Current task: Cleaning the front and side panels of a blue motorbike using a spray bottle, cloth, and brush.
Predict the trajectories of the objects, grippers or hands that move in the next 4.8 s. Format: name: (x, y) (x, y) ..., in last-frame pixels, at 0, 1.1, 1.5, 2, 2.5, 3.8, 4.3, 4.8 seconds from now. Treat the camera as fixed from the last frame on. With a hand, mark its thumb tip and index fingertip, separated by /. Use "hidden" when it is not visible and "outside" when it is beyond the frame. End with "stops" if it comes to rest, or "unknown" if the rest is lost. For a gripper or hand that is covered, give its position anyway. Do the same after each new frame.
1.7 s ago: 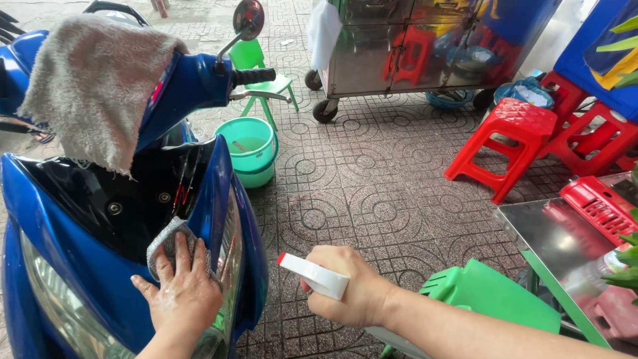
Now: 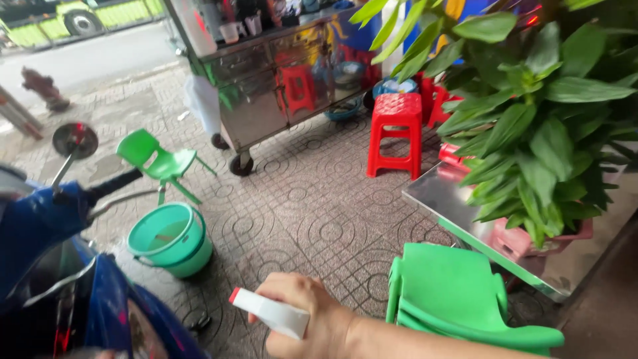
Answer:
clear spray bottle with white and red trigger head: (279, 319) (298, 355) (295, 358) (293, 358) (294, 358) (297, 353) (296, 353) (307, 354)
small grey mesh cleaning cloth: hidden (141, 314) (146, 284) (152, 297) (164, 325) (96, 352) (117, 311) (153, 262)
left hand: (140, 353)/(115, 326) (183, 355)/(165, 300) (179, 327)/(170, 284) (193, 344)/(181, 294) outside/(182, 316) outside/(86, 338) (171, 349)/(139, 300) (186, 297)/(168, 263)
right hand: (274, 333)/(260, 320) (253, 355)/(238, 347) (249, 356)/(236, 343) outside/(236, 349) (248, 358)/(236, 347) (239, 349)/(243, 339) (247, 348)/(248, 340) (255, 348)/(252, 338)

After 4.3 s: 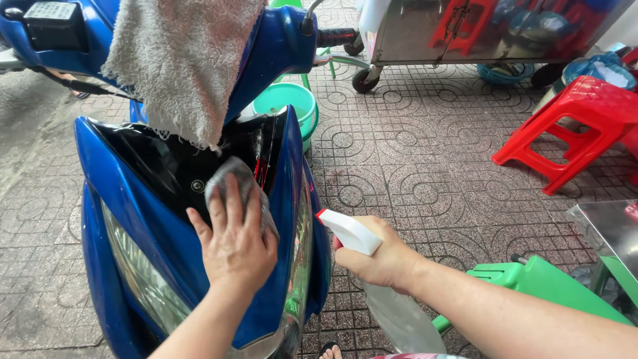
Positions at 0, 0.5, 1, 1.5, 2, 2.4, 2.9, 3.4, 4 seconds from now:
small grey mesh cleaning cloth: (235, 186) (267, 157) (303, 198) (309, 234) (307, 198) (298, 169) (294, 151) (299, 207) (295, 178)
left hand: (267, 233)/(253, 184) (286, 196)/(278, 162) (303, 246)/(305, 215) (308, 269)/(313, 244) (303, 241)/(305, 215) (304, 216)/(303, 191) (299, 201)/(298, 178) (296, 253)/(294, 238) (298, 229)/(300, 201)
right hand: (338, 258)/(337, 251) (343, 260)/(340, 252) (348, 262)/(343, 250) (348, 259)/(342, 248) (348, 259)/(343, 250) (350, 258)/(349, 250) (350, 262)/(341, 249) (349, 264)/(341, 253) (344, 252)/(336, 241)

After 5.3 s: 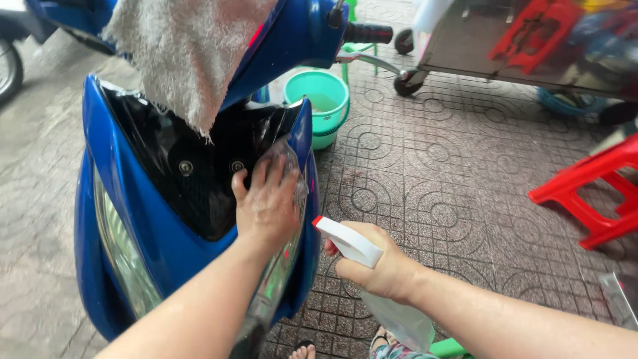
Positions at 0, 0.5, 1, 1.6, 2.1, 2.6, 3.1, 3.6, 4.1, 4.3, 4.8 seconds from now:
clear spray bottle with white and red trigger head: (377, 285) (409, 234) (376, 211) (376, 145) (381, 127) (376, 123) (365, 95) (348, 93) (329, 84) stops
small grey mesh cleaning cloth: (282, 162) (265, 181) (268, 180) (260, 134) (256, 130) (274, 128) (286, 143) (310, 122) (312, 105) (315, 100) (323, 88)
left hand: (291, 204)/(293, 170) (281, 223)/(274, 186) (282, 219)/(275, 179) (281, 158)/(272, 133) (275, 146)/(265, 131) (290, 139)/(279, 131) (290, 144)/(281, 147) (309, 116)/(309, 121) (305, 100)/(296, 106) (313, 76)/(299, 98) (317, 60)/(305, 96)
right hand: (341, 266)/(330, 251) (374, 239)/(355, 228) (349, 217)/(327, 211) (357, 156)/(340, 151) (369, 139)/(350, 138) (363, 134)/(344, 131) (359, 107)/(344, 108) (345, 103)/(323, 100) (328, 96)/(312, 93) (326, 94)/(310, 91) (337, 87)/(316, 89)

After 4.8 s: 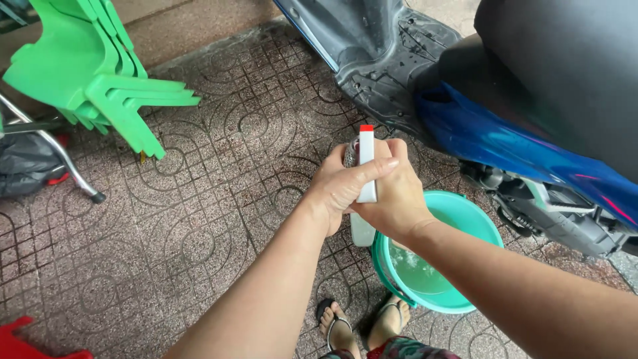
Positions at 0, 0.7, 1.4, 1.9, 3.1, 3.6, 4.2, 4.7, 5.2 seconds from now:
clear spray bottle with white and red trigger head: (365, 191) (387, 221) (398, 226) (427, 216) (389, 216) (381, 226) (338, 215) (309, 211) (315, 212)
small grey mesh cleaning cloth: (351, 155) (374, 187) (385, 197) (416, 191) (396, 209) (387, 215) (324, 201) (303, 194) (329, 191)
orange-handled scrub brush: hidden hidden hidden hidden (373, 216) (407, 210) (444, 187) (486, 189) (490, 180)
left hand: (394, 164)/(372, 148) (405, 201)/(382, 177) (422, 207)/(391, 185) (454, 200)/(419, 176) (387, 201)/(380, 189) (376, 211)/(367, 198) (295, 202)/(287, 193) (296, 192)/(283, 185) (303, 193)/(295, 198)
right hand: (348, 205)/(361, 151) (383, 234)/(391, 179) (396, 239)/(400, 193) (425, 236)/(431, 189) (402, 248)/(396, 240) (419, 231)/(417, 218) (451, 222)/(455, 208) (480, 210)/(480, 210) (475, 209)/(477, 206)

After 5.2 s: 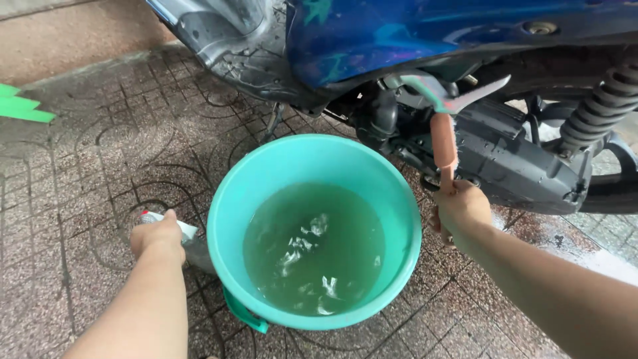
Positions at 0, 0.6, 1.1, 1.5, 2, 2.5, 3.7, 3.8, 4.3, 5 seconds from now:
small grey mesh cleaning cloth: (171, 174) (219, 144) (314, 225) stops
orange-handled scrub brush: (445, 152) (467, 144) (466, 136) (471, 142) (491, 137) (498, 132) (487, 115) (495, 111) (464, 116) (491, 111)
left hand: (172, 215)/(163, 227) (221, 155)/(192, 135) (259, 248)/(218, 204) (232, 243)/(201, 202) (229, 240)/(197, 204) (254, 261)/(206, 223) (268, 252)/(246, 255) (265, 252)/(239, 245) (273, 253)/(259, 258) (275, 247)/(263, 259)
right hand: (435, 195)/(437, 193) (451, 181)/(448, 182) (462, 166)/(469, 160) (474, 164)/(476, 162) (491, 166)/(491, 159) (499, 168)/(497, 150) (495, 133)/(493, 137) (494, 131)/(492, 133) (477, 134)/(476, 143) (490, 132)/(486, 133)

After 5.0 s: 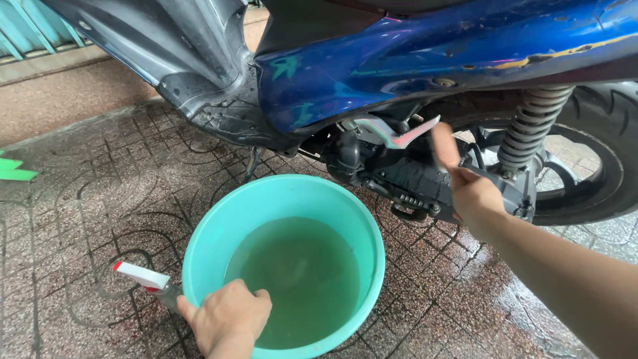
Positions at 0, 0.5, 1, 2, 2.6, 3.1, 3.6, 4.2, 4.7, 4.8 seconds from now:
orange-handled scrub brush: (447, 155) (451, 156) (450, 153) (442, 155) (453, 158) (447, 156) (443, 164) (432, 172) (430, 171) (426, 171)
right hand: (447, 173)/(446, 174) (451, 182)/(460, 174) (450, 185)/(452, 170) (447, 184)/(450, 171) (449, 190)/(452, 176) (445, 189)/(452, 174) (447, 196)/(453, 181) (444, 198)/(449, 188) (437, 200)/(440, 192) (439, 201)/(444, 191)

